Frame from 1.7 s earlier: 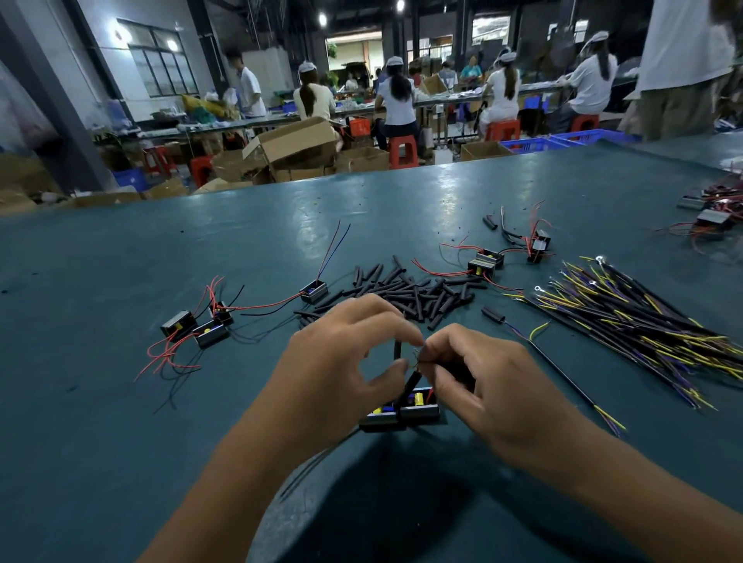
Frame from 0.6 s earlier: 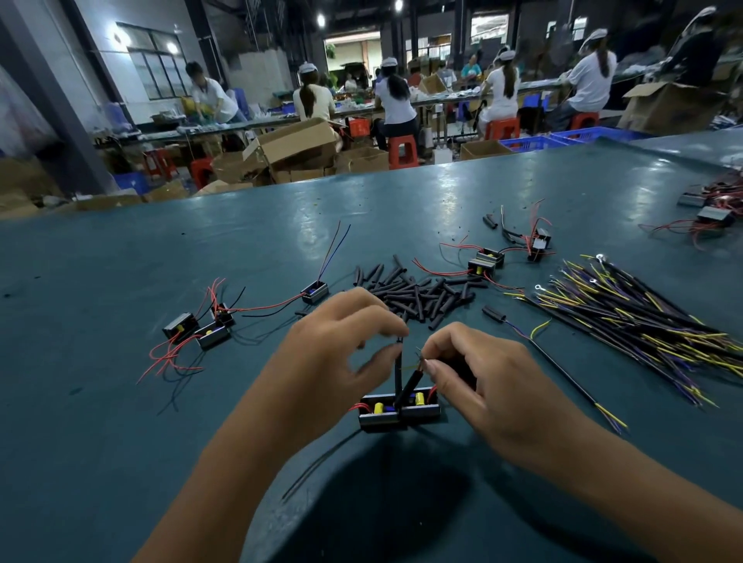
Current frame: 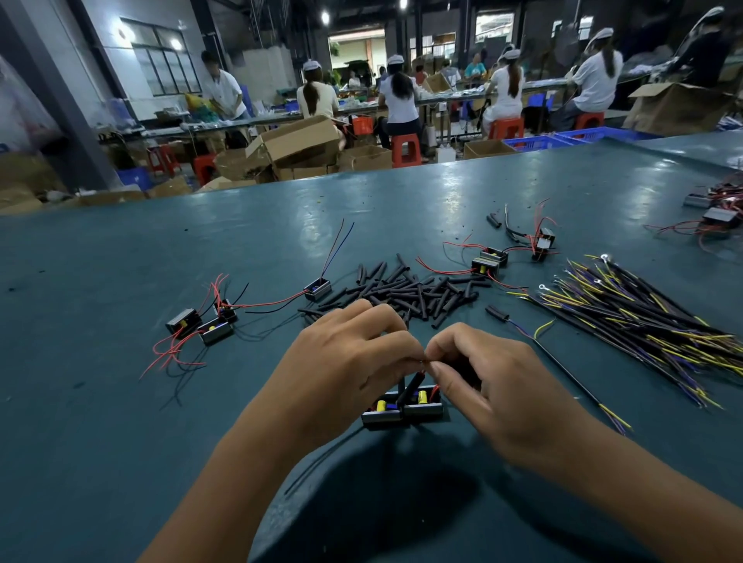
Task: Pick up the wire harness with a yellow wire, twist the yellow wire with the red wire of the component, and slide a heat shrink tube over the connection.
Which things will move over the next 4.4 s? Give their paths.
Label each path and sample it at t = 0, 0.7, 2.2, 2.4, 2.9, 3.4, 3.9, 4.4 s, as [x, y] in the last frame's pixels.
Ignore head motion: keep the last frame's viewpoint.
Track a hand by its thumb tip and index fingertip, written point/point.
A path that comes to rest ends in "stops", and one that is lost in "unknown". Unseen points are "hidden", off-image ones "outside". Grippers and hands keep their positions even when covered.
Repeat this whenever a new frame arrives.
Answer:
left hand: [419, 357]/[416, 356] [413, 366]/[418, 345] [420, 354]/[418, 351] [423, 355]/[418, 353] [413, 361]/[399, 382] [428, 362]/[422, 347] [425, 348]/[419, 350] [430, 364]/[425, 377]

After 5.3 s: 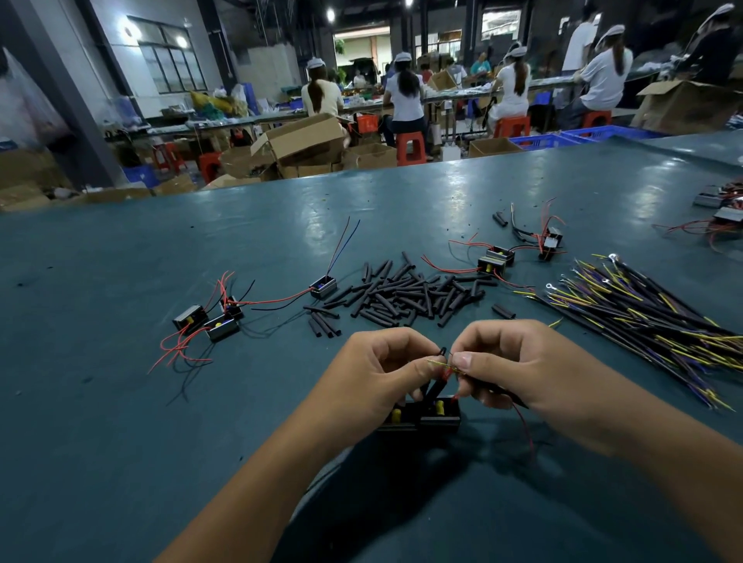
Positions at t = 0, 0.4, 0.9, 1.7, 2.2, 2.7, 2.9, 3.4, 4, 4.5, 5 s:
black wire harness with yellow wire: [502, 391] [504, 390] [508, 401] [525, 421] [519, 417] [507, 394] [501, 389] [503, 391] [488, 380] [493, 371] [496, 365]
left hand: [443, 359]/[443, 370] [442, 341]/[442, 366] [444, 366]/[434, 368] [433, 362]/[425, 362] [438, 364]/[428, 365] [437, 366]/[437, 370] [436, 372]/[446, 369] [434, 365]/[444, 373] [440, 364]/[445, 375] [436, 359]/[440, 369] [437, 365]/[434, 371]
right hand: [448, 358]/[451, 376] [449, 353]/[453, 369] [457, 362]/[446, 367] [456, 374]/[439, 365] [451, 376]/[444, 373] [445, 355]/[444, 370] [454, 355]/[452, 372] [456, 355]/[449, 371] [457, 352]/[454, 371] [440, 366]/[445, 366] [445, 351]/[444, 365]

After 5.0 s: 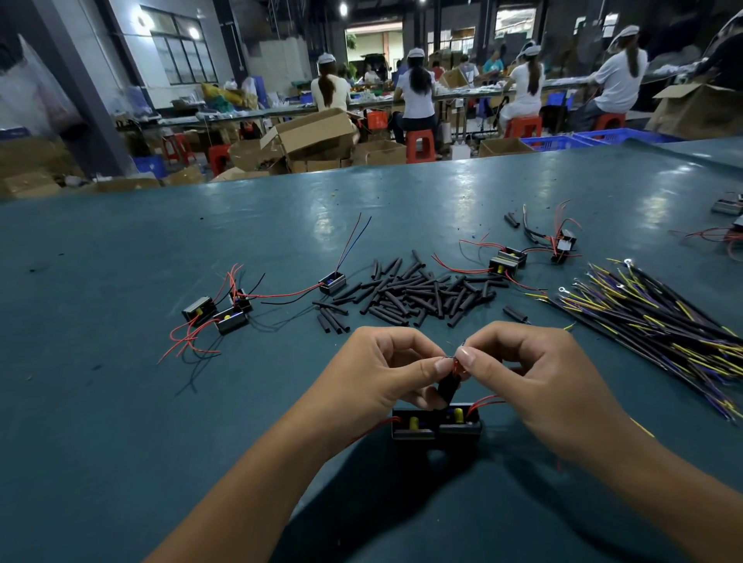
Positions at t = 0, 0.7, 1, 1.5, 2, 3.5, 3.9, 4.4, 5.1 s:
black wire harness with yellow wire: [511, 369] [501, 372] [504, 374] [504, 374] [499, 373] [518, 360] [512, 364] [503, 368] [494, 375]
left hand: [450, 366]/[447, 372] [455, 363]/[455, 368] [455, 367]/[454, 370] [454, 365]/[453, 366] [449, 370]/[452, 366] [458, 363]/[453, 348] [456, 358]/[452, 344] [457, 351]/[450, 351] [456, 348]/[437, 363]
right hand: [460, 353]/[458, 367] [454, 374]/[459, 363] [456, 376]/[465, 374] [457, 370]/[468, 377] [448, 367]/[457, 370] [465, 348]/[466, 361] [464, 349]/[460, 362] [461, 376]/[456, 364] [450, 376]/[455, 378]

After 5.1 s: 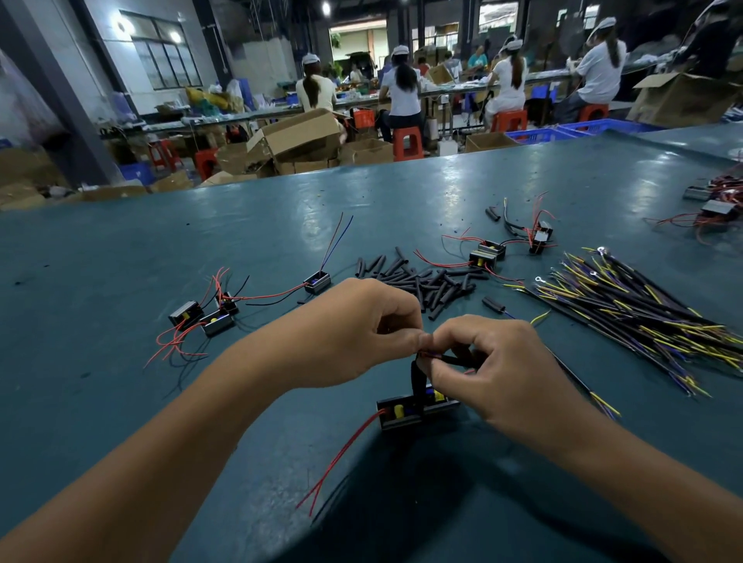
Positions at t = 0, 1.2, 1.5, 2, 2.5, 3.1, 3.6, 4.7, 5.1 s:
left hand: [428, 338]/[411, 353] [414, 340]/[402, 358] [417, 356]/[423, 346] [419, 355]/[422, 344] [425, 350]/[421, 348] [410, 354]/[390, 368] [392, 341]/[401, 361] [412, 354]/[420, 350] [416, 353]/[418, 354]

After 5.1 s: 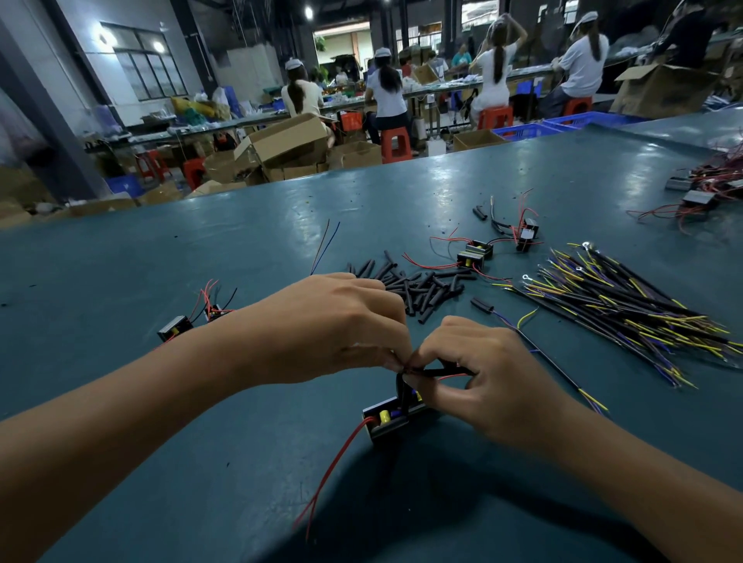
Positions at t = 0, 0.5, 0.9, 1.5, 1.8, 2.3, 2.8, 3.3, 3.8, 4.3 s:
black twin-module component with red wires: [401, 413] [399, 414] [400, 413] [401, 414] [400, 414] [400, 413] [398, 414] [398, 412] [426, 393] [428, 391]
black wire harness with yellow wire: [449, 371] [447, 373] [450, 370] [451, 369] [449, 370] [451, 369] [449, 372] [446, 372] [471, 353] [467, 351]
black heat shrink tube: [404, 391] [402, 392] [405, 389] [406, 390] [404, 391] [406, 389] [403, 389] [403, 391] [417, 368] [416, 366]
left hand: [405, 360]/[407, 360] [399, 362]/[388, 374] [405, 362]/[402, 355] [410, 352]/[409, 350] [406, 351]/[395, 364] [403, 351]/[409, 356] [409, 355]/[409, 357] [410, 359]/[397, 369] [443, 387]/[415, 378] [422, 369]/[415, 356]
right hand: [410, 378]/[412, 376] [411, 380]/[412, 376] [415, 378]/[417, 377] [413, 375]/[417, 372] [411, 376]/[416, 375] [414, 377]/[418, 376] [410, 377]/[414, 374] [414, 377]/[414, 377] [421, 352]/[435, 350] [426, 353]/[431, 330]

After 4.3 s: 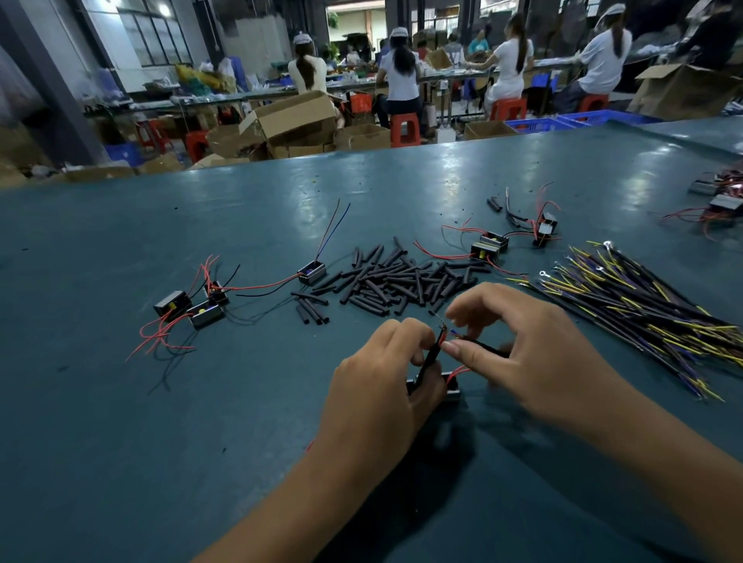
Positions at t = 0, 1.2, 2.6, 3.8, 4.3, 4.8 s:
black twin-module component with red wires: [441, 388] [429, 401] [426, 410] [439, 409] [445, 413] [445, 432]
black wire harness with yellow wire: [488, 348] [494, 349] [506, 334] [484, 332] [487, 331] [496, 333]
black heat shrink tube: [430, 360] [421, 369] [440, 352] [448, 353] [447, 358] [445, 366]
left hand: [435, 364]/[429, 350] [433, 363]/[431, 366] [444, 352]/[445, 350] [454, 355]/[455, 347] [449, 359]/[453, 349] [458, 367]/[453, 346]
right hand: [442, 347]/[449, 323] [453, 353]/[448, 341] [475, 343]/[459, 319] [488, 325]/[466, 312] [487, 323]/[469, 315] [481, 331]/[463, 321]

